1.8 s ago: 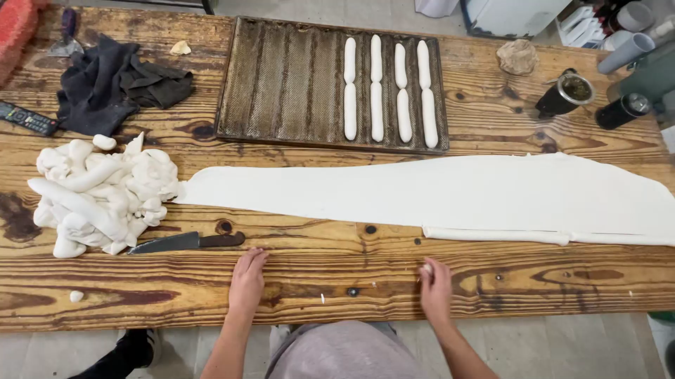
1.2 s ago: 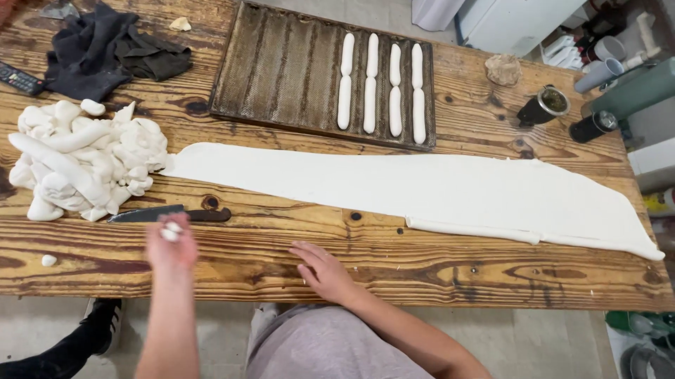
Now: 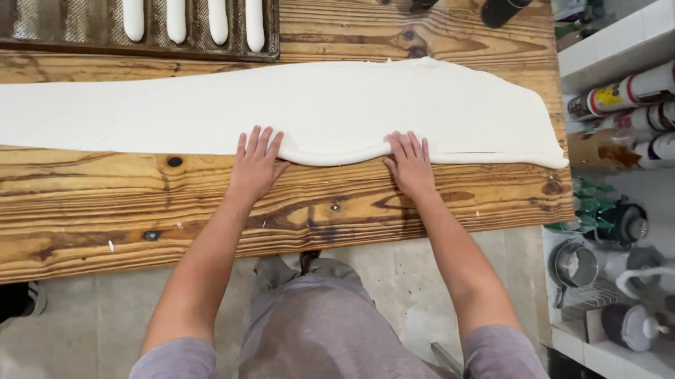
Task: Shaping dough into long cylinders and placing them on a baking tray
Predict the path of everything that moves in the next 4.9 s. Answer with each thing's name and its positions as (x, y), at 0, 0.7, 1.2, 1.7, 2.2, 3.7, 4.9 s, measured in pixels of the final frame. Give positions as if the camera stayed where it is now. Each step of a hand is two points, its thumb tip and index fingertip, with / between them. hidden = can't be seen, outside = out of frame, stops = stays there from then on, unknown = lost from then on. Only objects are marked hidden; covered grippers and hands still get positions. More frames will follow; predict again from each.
white dough cylinder: (332, 158) (317, 193) (316, 193) (311, 190) (298, 176) (303, 183) (294, 183)
left hand: (291, 164)/(281, 135) (340, 235)/(335, 203) (321, 236)/(314, 202) (289, 228)/(277, 196) (255, 194)/(232, 167) (247, 206)/(228, 179) (215, 203)/(211, 172)
right hand: (383, 161)/(388, 137) (326, 228)/(323, 201) (346, 224)/(345, 197) (365, 217)/(367, 191) (377, 192)/(381, 164) (382, 193)/(388, 166) (397, 170)/(390, 154)

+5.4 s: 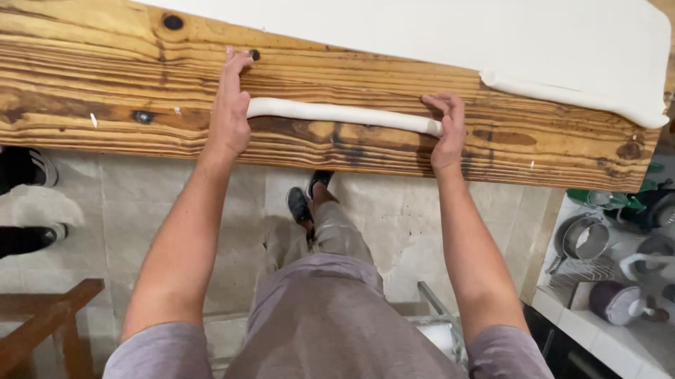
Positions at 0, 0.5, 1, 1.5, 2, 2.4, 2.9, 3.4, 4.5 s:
white dough cylinder: (343, 114) (343, 88) (340, 111) (345, 97) (348, 96) (357, 111) (342, 114) (339, 105) (328, 100)
left hand: (244, 92)/(253, 59) (227, 51)/(222, 1) (239, 74)/(245, 38) (235, 8)/outside (249, 51)/(237, 3) (308, 102)/(301, 66) (279, 137)/(278, 108) (199, 101)/(192, 67) (183, 109)/(191, 97)
right hand: (448, 118)/(439, 98) (448, 60)/(474, 19) (441, 95)/(439, 66) (437, 56)/(468, 12) (444, 77)/(454, 45) (402, 119)/(413, 86) (419, 144)/(422, 120) (392, 73)/(360, 52) (338, 47)/(326, 26)

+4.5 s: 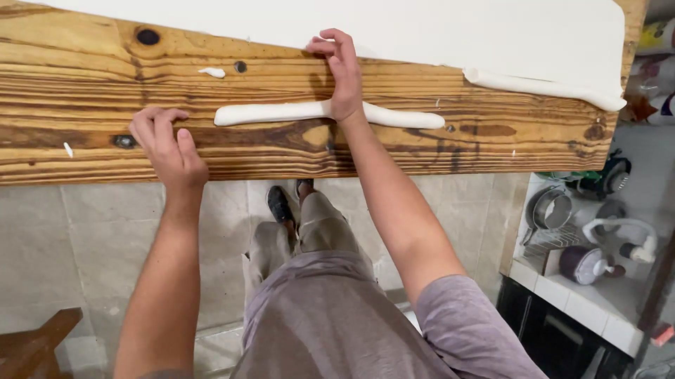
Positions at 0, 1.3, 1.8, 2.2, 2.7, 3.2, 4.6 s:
white dough cylinder: (329, 109) (326, 112) (324, 131) (279, 135) (268, 143) (266, 127) (280, 129)
left hand: (183, 133)/(186, 117) (217, 110)/(213, 81) (254, 133)/(250, 106) (251, 139)/(247, 113) (239, 155)/(233, 136) (243, 129)/(228, 97) (252, 149)/(257, 127)
right hand: (338, 56)/(322, 34) (326, 63)/(326, 28) (319, 100)/(319, 62) (322, 117)/(314, 86) (306, 152)/(296, 131) (295, 116)/(285, 81) (309, 129)/(294, 111)

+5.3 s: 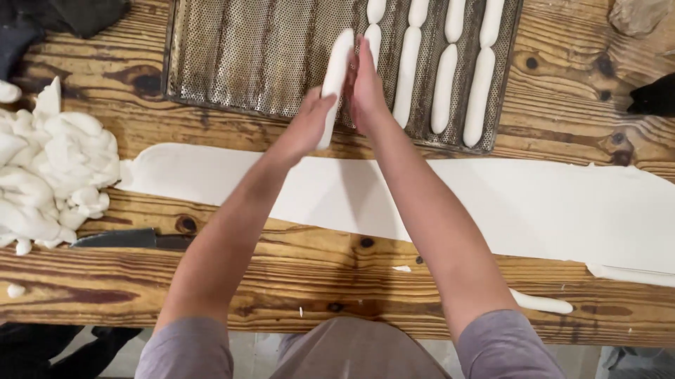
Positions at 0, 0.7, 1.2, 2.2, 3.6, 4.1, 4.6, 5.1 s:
white dough cylinder: (335, 84) (327, 62) stops
short white dough cylinder: (540, 303) (540, 303) (540, 303) (506, 308) (505, 316) (411, 217) outside outside
left hand: (331, 93)/(336, 91) (307, 42)/(315, 28) (259, 119)/(291, 97) (488, 306)/(497, 290) (485, 313)/(489, 299) (425, 256)/(410, 227) outside outside
right hand: (364, 41)/(355, 36) (365, 34)/(353, 24) (402, 140)/(402, 114) (518, 320)/(519, 307) (517, 329)/(524, 315) (421, 201)/(419, 188) outside outside

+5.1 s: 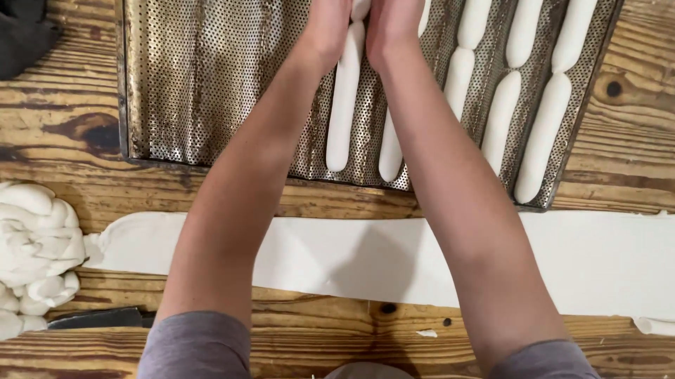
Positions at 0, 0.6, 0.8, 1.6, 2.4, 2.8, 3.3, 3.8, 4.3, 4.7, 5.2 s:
white dough cylinder: (344, 100) (344, 100) (344, 100) (350, 126) (345, 131) stops
short white dough cylinder: (360, 8) (372, 24) (369, 44) (369, 8) (374, 8) (373, 4) (373, 4) (373, 4) (373, 4) (373, 4) hidden
small dough scrap: (427, 334) (427, 334) (427, 334) (427, 334) (427, 334) (427, 334) (427, 334) (424, 340) (421, 346) (419, 350) hidden
left hand: outside/(351, 15) (361, 3)/(366, 10) (355, 53)/(366, 49) (351, 35)/(352, 10) outside (290, 251)/(306, 184) (422, 235)/(424, 185) outside/(399, 367) (481, 373)/(472, 346) (430, 370)/(435, 367) outside/(389, 375)
right hand: outside outside (431, 11)/outside (419, 36)/(391, 15) unknown

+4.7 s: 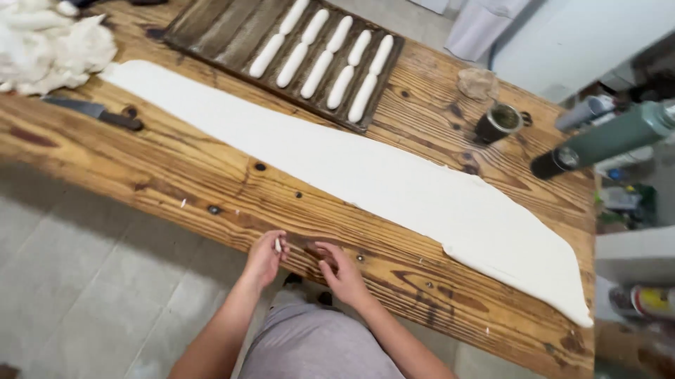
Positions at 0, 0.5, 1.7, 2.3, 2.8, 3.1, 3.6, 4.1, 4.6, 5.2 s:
long white dough roll: (519, 282) (519, 282) (527, 294) (476, 274) (471, 280) (468, 273) (476, 264) (473, 302) (482, 294) (474, 288)
left hand: (276, 231)/(281, 231) (235, 137)/(236, 129) (484, 272)/(473, 261) (554, 303)/(547, 271) (534, 315)/(535, 282) (525, 306)/(522, 276) (473, 247)/(465, 222) (414, 278)/(412, 257) (435, 239)/(429, 219) (540, 330)/(537, 298)
right hand: (320, 261)/(318, 243) (408, 287)/(414, 268) (586, 320)/(573, 313) (526, 293)/(539, 273) (538, 305)/(552, 287) (541, 308)/(551, 288) (550, 283)/(565, 266) (537, 330)/(538, 307) (544, 297)/(552, 277) (523, 314)/(533, 294)

